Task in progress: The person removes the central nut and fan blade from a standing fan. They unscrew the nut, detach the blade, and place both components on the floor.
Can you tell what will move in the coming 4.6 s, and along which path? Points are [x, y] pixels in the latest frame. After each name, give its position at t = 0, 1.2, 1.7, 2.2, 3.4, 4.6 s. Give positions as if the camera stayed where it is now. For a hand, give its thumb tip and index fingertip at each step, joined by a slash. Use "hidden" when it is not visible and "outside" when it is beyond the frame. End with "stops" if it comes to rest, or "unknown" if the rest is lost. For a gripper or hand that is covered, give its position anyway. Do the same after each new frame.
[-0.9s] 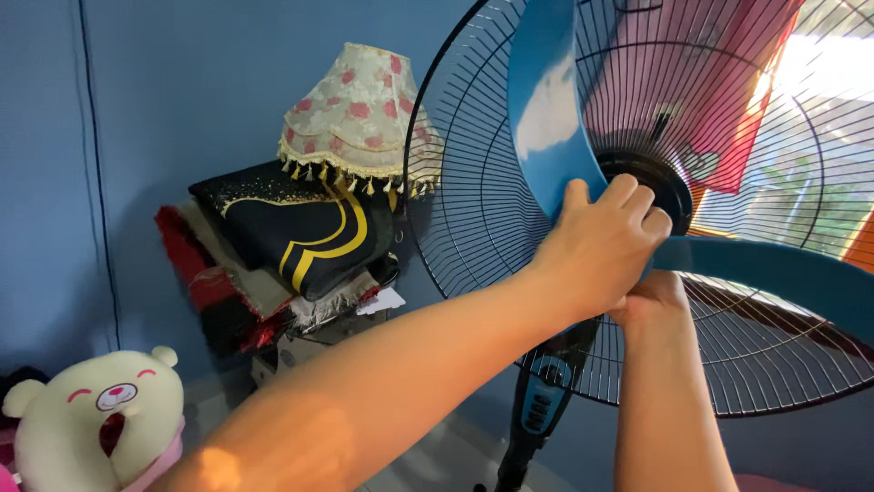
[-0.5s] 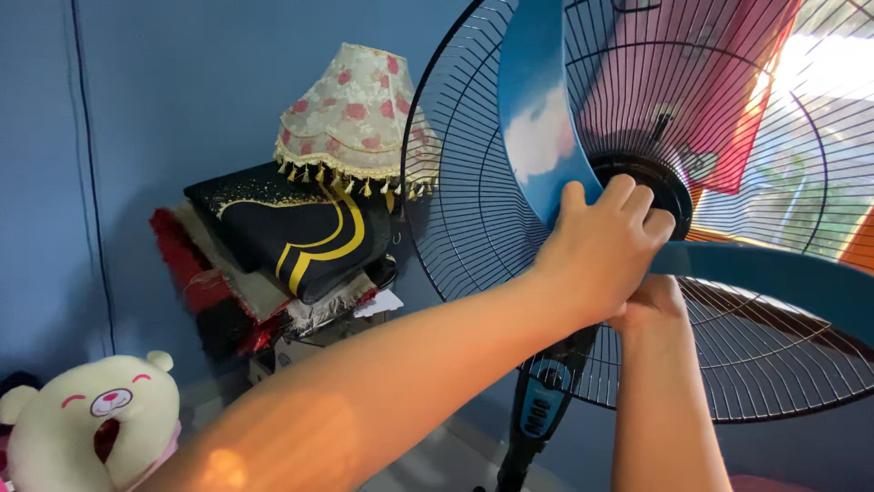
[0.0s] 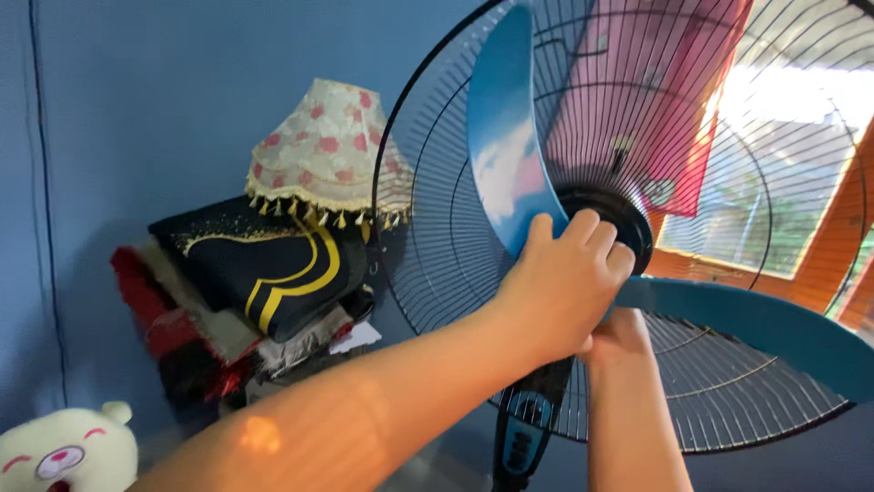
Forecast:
blue three-blade fan propeller: [587, 283] [506, 272] [397, 327] outside outside outside
left hand: [580, 327]/[608, 266] [564, 309]/[486, 224] [352, 343]/[325, 235] outside outside outside
right hand: [607, 264]/[586, 260] [574, 328]/[577, 297] [522, 347]/[506, 311] [368, 418]/[362, 362] outside outside

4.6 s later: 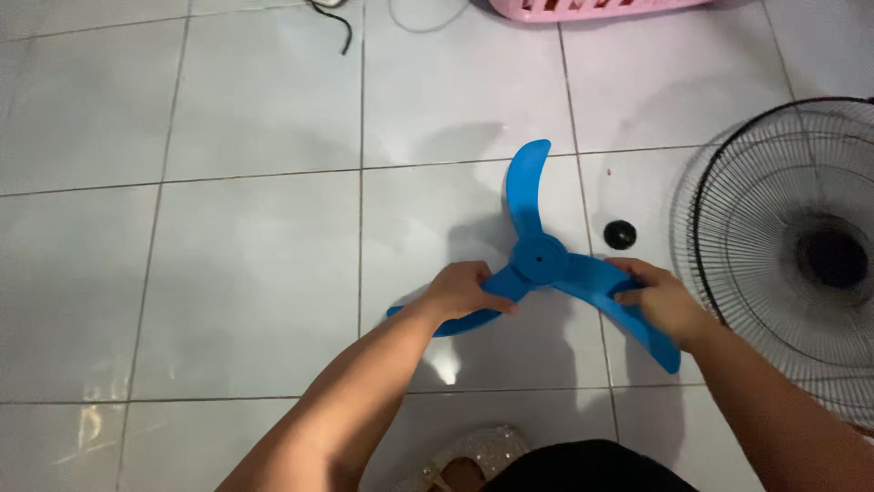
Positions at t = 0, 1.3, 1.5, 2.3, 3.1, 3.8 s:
left hand: [511, 316]/[487, 292] [513, 310]/[482, 287] [511, 309]/[483, 284] [539, 299]/[515, 244] [560, 288]/[547, 214] [596, 289]/[566, 192]
right hand: [617, 300]/[604, 265] [595, 303]/[601, 256] [593, 301]/[600, 258] [671, 325]/[719, 258] [808, 381]/outside [845, 368]/outside

